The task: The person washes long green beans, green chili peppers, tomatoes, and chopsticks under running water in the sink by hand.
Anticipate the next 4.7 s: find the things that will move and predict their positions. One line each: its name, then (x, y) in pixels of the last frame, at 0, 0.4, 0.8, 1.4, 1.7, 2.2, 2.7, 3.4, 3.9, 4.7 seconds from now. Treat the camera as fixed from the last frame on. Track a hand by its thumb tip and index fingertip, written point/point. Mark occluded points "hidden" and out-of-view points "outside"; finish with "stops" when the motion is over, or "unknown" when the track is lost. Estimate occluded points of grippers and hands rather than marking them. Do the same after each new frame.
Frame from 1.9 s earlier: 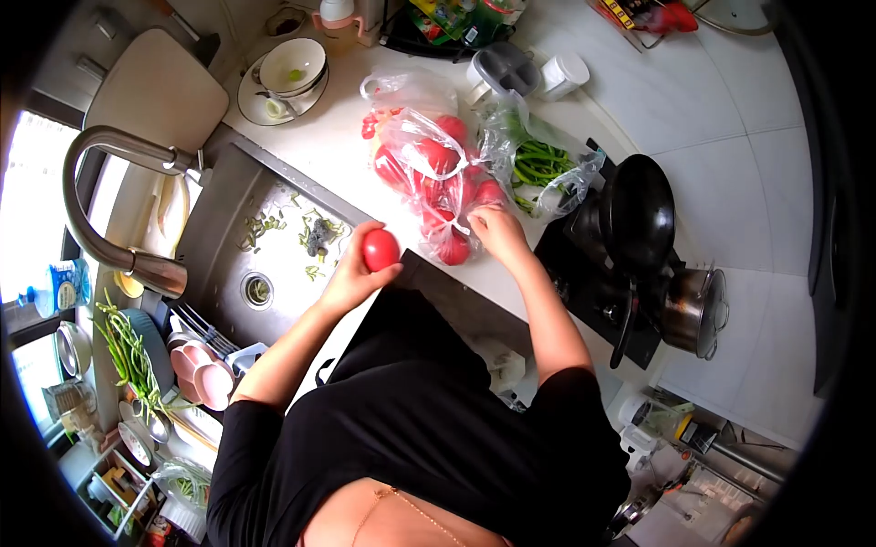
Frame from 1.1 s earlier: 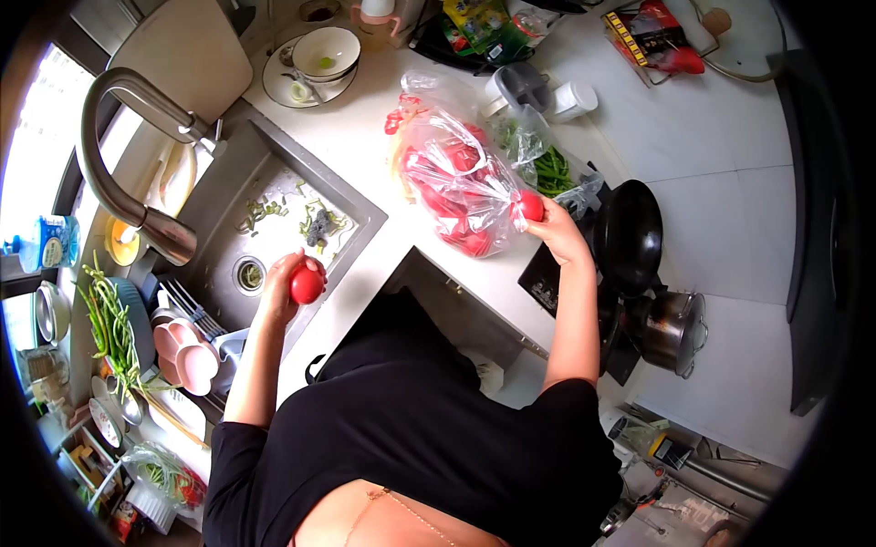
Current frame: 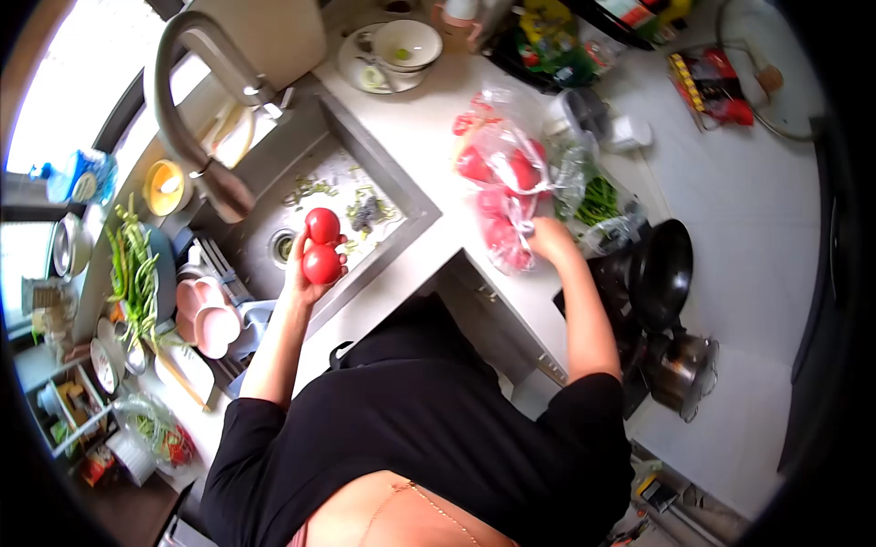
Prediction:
red tomato: (322, 264) (291, 262) (289, 261) (280, 268) (279, 269) (292, 255) (287, 261) (290, 265) (292, 268) (284, 253)
red tomato: (322, 226) (282, 227) (281, 226) (273, 234) (269, 236) (279, 231) (265, 242) (263, 242) (295, 241) (264, 236)
red tomato: hidden hidden (539, 239) (589, 232) (414, 152) (284, 120) (289, 232) (301, 235) (312, 244) (290, 224)
left hand: (303, 226)/(334, 227) (264, 230)/(294, 219) (262, 229)/(290, 218) (254, 236)/(283, 226) (254, 240)/(282, 229) (263, 233)/(287, 226) (269, 237)/(256, 237) (280, 246)/(266, 230) (282, 229)/(290, 223) (249, 235)/(263, 231)
right hand: (522, 244)/(527, 228) (517, 252)/(524, 231) (531, 249)/(540, 233) (591, 226)/(601, 206) (426, 122)/(415, 126) (270, 101)/(277, 95) (278, 208)/(278, 212) (290, 215)/(280, 225) (284, 233)/(281, 229) (286, 201)/(282, 205)

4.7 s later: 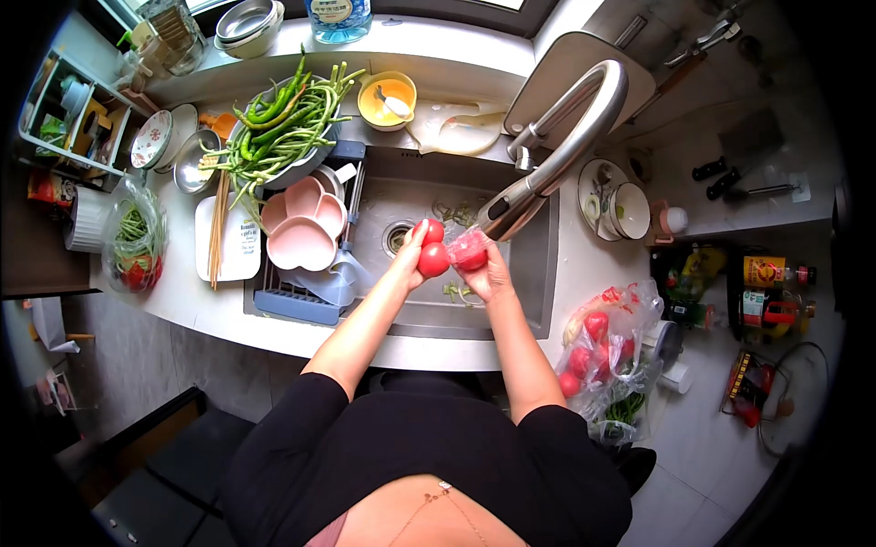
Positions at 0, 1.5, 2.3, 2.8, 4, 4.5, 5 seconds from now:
red tomato: (433, 260) (453, 266) (452, 269) (447, 259) hidden (421, 276) (420, 283)
red tomato: (430, 231) (477, 256) (478, 256) (467, 246) (434, 229) (439, 243) (438, 254)
red tomato: (468, 252) (453, 238) (452, 241) (440, 231) (447, 245) (450, 244) (454, 242)
red tomato: hidden hidden (599, 406) (539, 302) (460, 276) (448, 274) (463, 273)
left hand: (425, 221)/(427, 224) (450, 226)/(470, 240) (443, 221)/(473, 240) (429, 219)/(459, 231) (457, 258)/(442, 230) (434, 228)/(447, 245) (444, 253)/(443, 238)
right hand: (486, 236)/(474, 231) (595, 394)/(595, 394) (595, 408)/(611, 402) (554, 298)/(544, 283) (461, 228)/(439, 249) (426, 254)/(449, 232) (452, 231)/(445, 252)

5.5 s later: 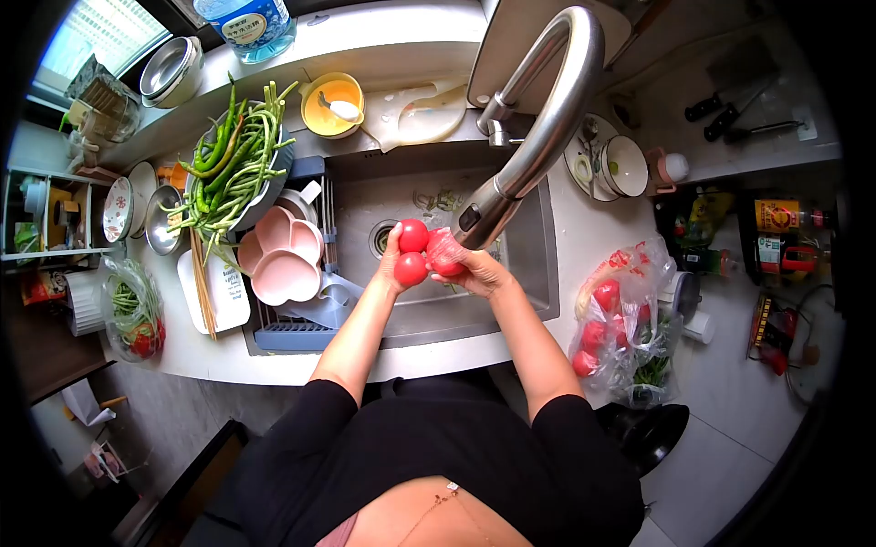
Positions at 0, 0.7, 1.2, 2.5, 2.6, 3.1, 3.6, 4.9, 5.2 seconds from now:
red tomato: (411, 268) (430, 278) (419, 282) (435, 290) (436, 289) (436, 276) (419, 286) (426, 274) (411, 280)
red tomato: (412, 235) (433, 242) (409, 237) (407, 228) (419, 229) (433, 229) (425, 241) (419, 241) (403, 249)
red tomato: (441, 243) (465, 256) (439, 249) (426, 257) (434, 261) (455, 290) (442, 280) (448, 254) (447, 256)
red tomato: (449, 263) (581, 239) (581, 239) (581, 239) (581, 239) (581, 239) (581, 239) (574, 228) (445, 257)
left hand: (398, 223)/(429, 232) (418, 227)/(457, 235) (403, 231)/(426, 234) (415, 220)/(408, 220) (430, 232)/(413, 218) (451, 237)/(431, 213) (421, 237)/(421, 235) (402, 226)/(443, 232) (379, 235)/(420, 238)
right hand: (451, 251)/(438, 236) (568, 243)/(576, 222) (444, 228)/(437, 227) (418, 254)/(428, 242) (432, 242)/(422, 246) (451, 256)/(459, 244) (426, 237)/(423, 232) (562, 225)/(572, 212) (458, 227)/(441, 229)

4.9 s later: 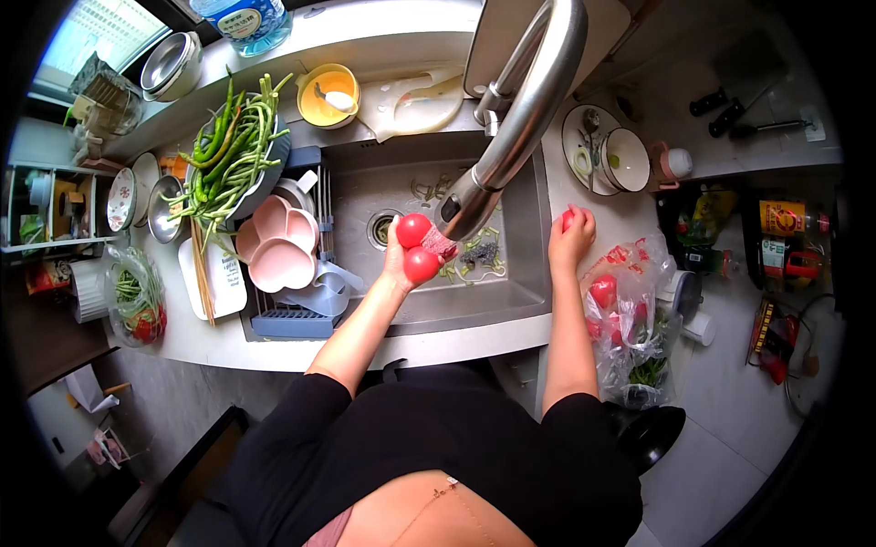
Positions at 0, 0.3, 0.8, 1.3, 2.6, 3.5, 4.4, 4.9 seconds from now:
red tomato: (420, 264) (405, 269) (426, 270) (412, 278) (295, 263) (285, 271) stops
red tomato: (413, 231) (397, 238) (418, 238) (400, 247) (261, 247) (260, 261) stops
red tomato: (441, 245) (441, 245) (440, 246) (419, 255) hidden hidden (297, 235) (297, 235)
red tomato: (571, 222) (436, 247) (493, 162) (494, 155) (271, 225) stops
bunch of wooden chopsticks: (203, 273) (203, 273) (203, 273) (203, 273) (203, 273) (198, 258) (271, 304) (415, 226)
metal faucet lever: (511, 132) (511, 132) (511, 132) (487, 129) (493, 136) (493, 136) (493, 136) (510, 131)
left hand: (396, 216)/(437, 223) (372, 224)/(413, 228) (392, 222)/(432, 229) (370, 238)/(403, 242) (280, 279)/(261, 257) (205, 275)/(196, 269) (279, 310)/(288, 309) (418, 208)/(425, 214)
right hand: (558, 218)/(569, 206) (449, 218)/(433, 219) (506, 157)/(503, 156) (495, 149)/(494, 149) (260, 251)/(251, 214) (297, 308)/(279, 306) (327, 248)/(327, 224) (524, 133)/(530, 130)

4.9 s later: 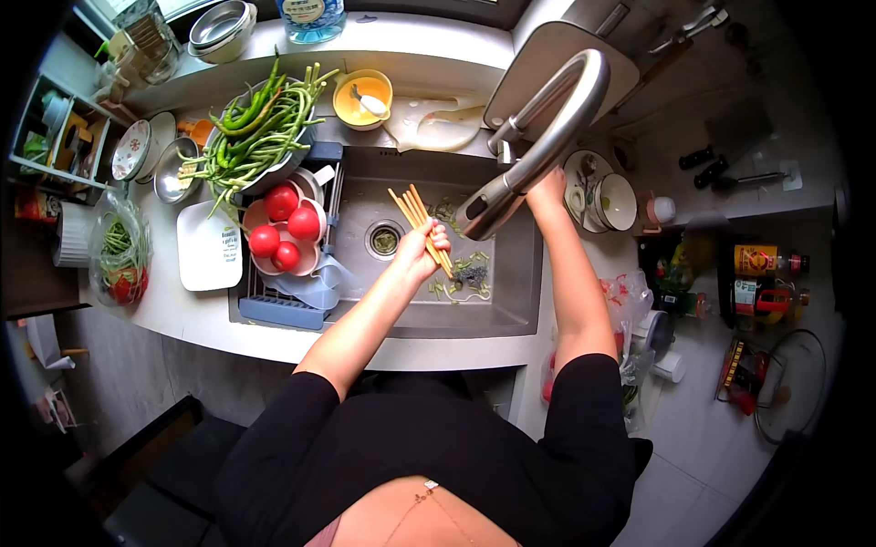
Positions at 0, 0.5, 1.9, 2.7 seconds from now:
bunch of wooden chopsticks: (423, 232) (435, 252) (304, 309) (41, 272)
left hand: (429, 216)/(434, 222) (446, 244)/(447, 248) (312, 344)/(305, 326) (38, 277)/(39, 277)
right hand: (532, 165)/(538, 163) (516, 167)/(542, 150) (438, 232)/(420, 235) (371, 300)/(377, 299)

